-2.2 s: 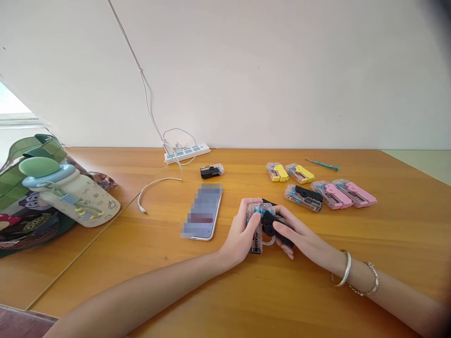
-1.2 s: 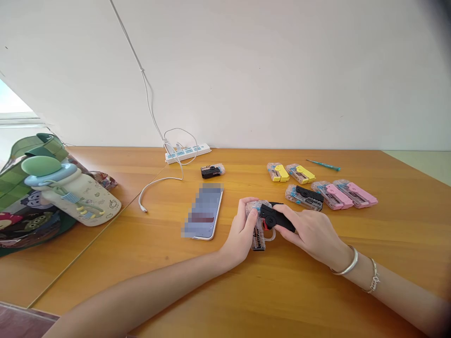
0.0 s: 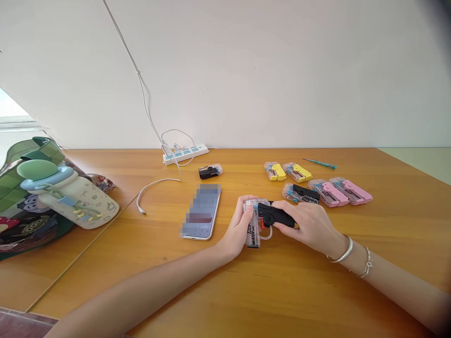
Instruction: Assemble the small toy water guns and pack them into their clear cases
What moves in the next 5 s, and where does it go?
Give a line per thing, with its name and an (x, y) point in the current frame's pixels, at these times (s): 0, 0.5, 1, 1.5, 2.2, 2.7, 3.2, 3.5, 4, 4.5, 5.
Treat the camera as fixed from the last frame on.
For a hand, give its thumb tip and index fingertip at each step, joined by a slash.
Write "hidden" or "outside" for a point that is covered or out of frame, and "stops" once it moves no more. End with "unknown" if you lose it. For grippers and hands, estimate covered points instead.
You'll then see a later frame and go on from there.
black and clear toy water gun: (263, 218) (264, 218) (266, 219) (265, 217) (265, 218) (261, 220) (260, 220) (262, 221) (263, 226) (265, 229) (265, 230)
left hand: (255, 202)/(257, 202) (256, 203)/(257, 202) (261, 207)/(263, 206) (271, 220)/(260, 206) (268, 222)/(260, 206) (253, 207)/(254, 203) (255, 206)/(256, 202) (254, 206)/(258, 203) (254, 206)/(257, 205) (255, 209)/(260, 208) (254, 210)/(259, 209)
right hand: (274, 219)/(274, 211) (275, 220)/(273, 211) (283, 219)/(274, 212) (279, 216)/(275, 208) (277, 221)/(272, 209) (271, 237)/(270, 218) (267, 227)/(268, 224) (274, 227)/(271, 225) (268, 229)/(271, 240) (270, 235)/(276, 247) (269, 233)/(280, 246)

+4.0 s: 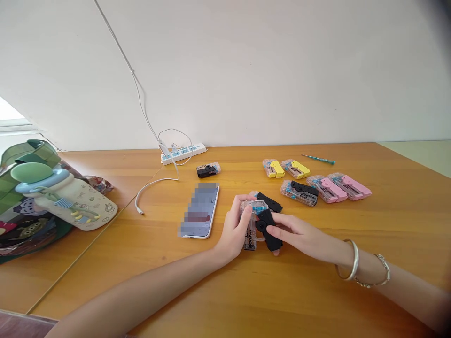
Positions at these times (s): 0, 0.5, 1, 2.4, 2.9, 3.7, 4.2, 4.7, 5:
black and clear toy water gun: (261, 223) (263, 227) (263, 227) (260, 221) (263, 234) (289, 191) (279, 204) (276, 208) (275, 211)
black and clear toy water gun: (268, 201) (268, 201) (268, 201) (268, 201) (268, 201) (268, 204) (269, 221) (267, 220) (273, 217)
left hand: (252, 205)/(255, 203) (253, 207)/(258, 206) (251, 208)/(256, 207) (252, 203)/(255, 202) (255, 211)/(261, 209) (268, 233)/(281, 219) (257, 222)/(258, 201) (262, 229)/(262, 195) (264, 221)/(262, 200)
right hand: (266, 227)/(269, 238) (268, 233)/(274, 244) (267, 231)/(279, 243) (270, 222)/(269, 209) (260, 240)/(256, 214) (289, 185)/(288, 178) (277, 204)/(283, 191) (270, 217)/(276, 189) (271, 218)/(270, 192)

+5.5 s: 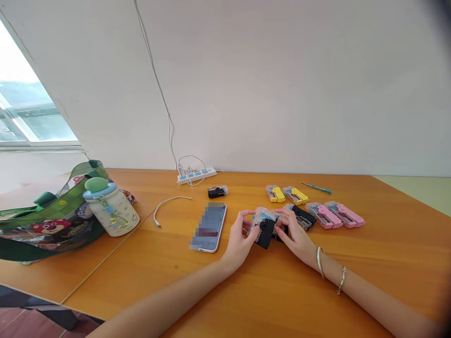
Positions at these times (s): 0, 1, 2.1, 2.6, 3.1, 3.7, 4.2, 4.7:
black and clear toy water gun: (264, 228) (264, 217) (261, 214) stops
black and clear toy water gun: (280, 228) (281, 215) stops
clear water gun body with yellow base: (293, 195) (293, 195) (292, 193) (300, 182) (285, 221) (273, 229) (276, 239) (265, 256)
yellow water gun slide cover: (300, 194) (300, 194) (297, 191) (307, 182) (294, 218) (284, 229) (290, 228) (282, 242)
small yellow round cap: hidden hidden hidden hidden (289, 221) (278, 227) (294, 234) (285, 248)
left hand: (256, 226)/(256, 216) (260, 220)/(260, 212) (289, 249)/(298, 246) (288, 241)/(294, 233) (277, 223)/(275, 210) (270, 216)/(273, 209) (281, 227)/(283, 218) (270, 241)/(272, 232)
right hand: (277, 225)/(275, 213) (281, 227)/(274, 230) (290, 194)/(295, 190) (297, 186)/(303, 176) (285, 231)/(290, 210) (286, 232)/(285, 217) (295, 226)/(284, 217) (279, 255)/(279, 233)

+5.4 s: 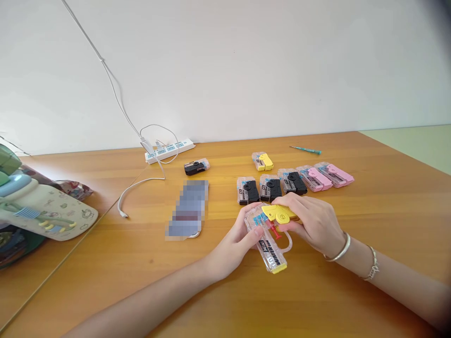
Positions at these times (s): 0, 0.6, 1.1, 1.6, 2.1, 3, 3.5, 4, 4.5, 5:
clear water gun body with yellow base: (267, 242) (268, 279) (258, 256) (261, 255) (262, 249) (258, 248) (254, 255) (254, 257) (250, 261) (250, 261)
yellow water gun slide cover: (278, 213) (276, 240) (273, 223) (276, 226) (278, 222) (280, 223) (293, 195) (280, 217) (271, 241) (258, 231)
small yellow round cap: (283, 218) (282, 245) (271, 233) (276, 238) (277, 232) (278, 236) (291, 203) (273, 226) (276, 230) (268, 227)
left hand: (265, 224)/(265, 208) (269, 252)/(265, 231) (262, 235)/(253, 215) (270, 237)/(257, 221) (266, 231)/(261, 215) (263, 237)/(262, 219) (261, 240)/(262, 227) (264, 236)/(263, 221) (269, 242)/(266, 228) (264, 230)/(259, 237)
right hand: (280, 227)/(275, 208) (281, 261)/(272, 230) (274, 234)/(266, 217) (273, 232)/(271, 220) (276, 229)/(274, 215) (269, 231)/(263, 224) (283, 200)/(279, 204) (274, 222)/(271, 214) (277, 224)/(269, 229) (271, 229)/(271, 224)

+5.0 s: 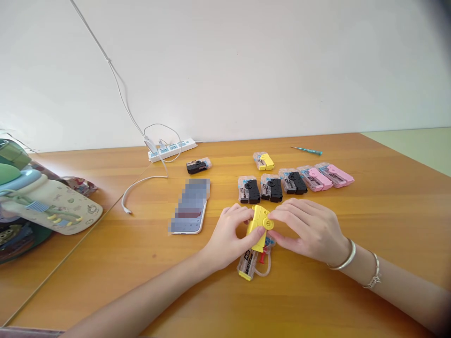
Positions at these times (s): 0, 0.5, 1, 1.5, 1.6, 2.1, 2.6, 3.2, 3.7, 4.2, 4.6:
yellow water gun slide cover: (259, 227) (260, 235) (255, 232) (253, 221) (255, 220) (262, 221) (261, 212) (249, 211) (248, 203) (248, 202) (251, 204)
small yellow round cap: hidden hidden hidden hidden hidden hidden (268, 221) (255, 217) (266, 214) (274, 211) (273, 211)
left hand: (264, 227)/(259, 233) (264, 236)/(260, 243) (256, 230)/(247, 240) (256, 221)/(258, 227) (259, 223)/(260, 224) (267, 242)/(273, 234) (261, 228)/(270, 236) (253, 218)/(260, 232) (249, 211)/(262, 222) (252, 213)/(263, 217) (254, 217)/(263, 221)
right hand: (271, 226)/(271, 220) (274, 231)/(271, 230) (271, 218)/(270, 227) (283, 216)/(283, 223) (282, 217)/(278, 220) (278, 227)/(270, 225) (275, 223)/(273, 221) (261, 217)/(263, 221) (267, 201)/(264, 208) (278, 212)/(275, 212) (274, 218)/(275, 220)

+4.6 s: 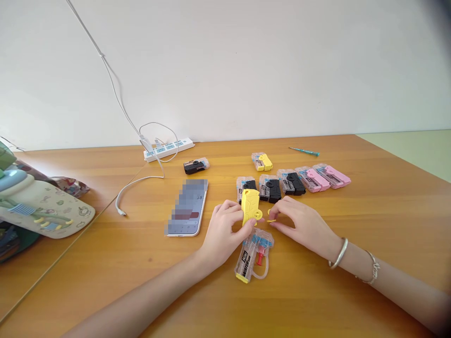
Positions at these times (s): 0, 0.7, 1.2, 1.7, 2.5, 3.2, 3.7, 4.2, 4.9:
yellow water gun slide cover: (250, 206) (259, 215) (260, 218) (267, 220) (256, 219) (255, 219) (252, 214) (255, 217) (261, 228)
small yellow round cap: (271, 221) (267, 225) (266, 229) (274, 208) hidden hidden hidden hidden hidden
small yellow round cap: (270, 212) (270, 212) (270, 212) (270, 212) (270, 212) (270, 212) (270, 212) (272, 216) (271, 226)
left hand: (254, 218)/(262, 223) (262, 229)/(255, 243) (261, 230)/(251, 246) (253, 217)/(268, 218) (254, 223)/(259, 222) (253, 222)/(257, 218) (250, 218)/(255, 218) (253, 220)/(257, 221) (262, 233)/(258, 236)
right hand: (273, 219)/(274, 222) (266, 225)/(271, 227) (265, 227)/(270, 235) (277, 223)/(277, 227) unknown

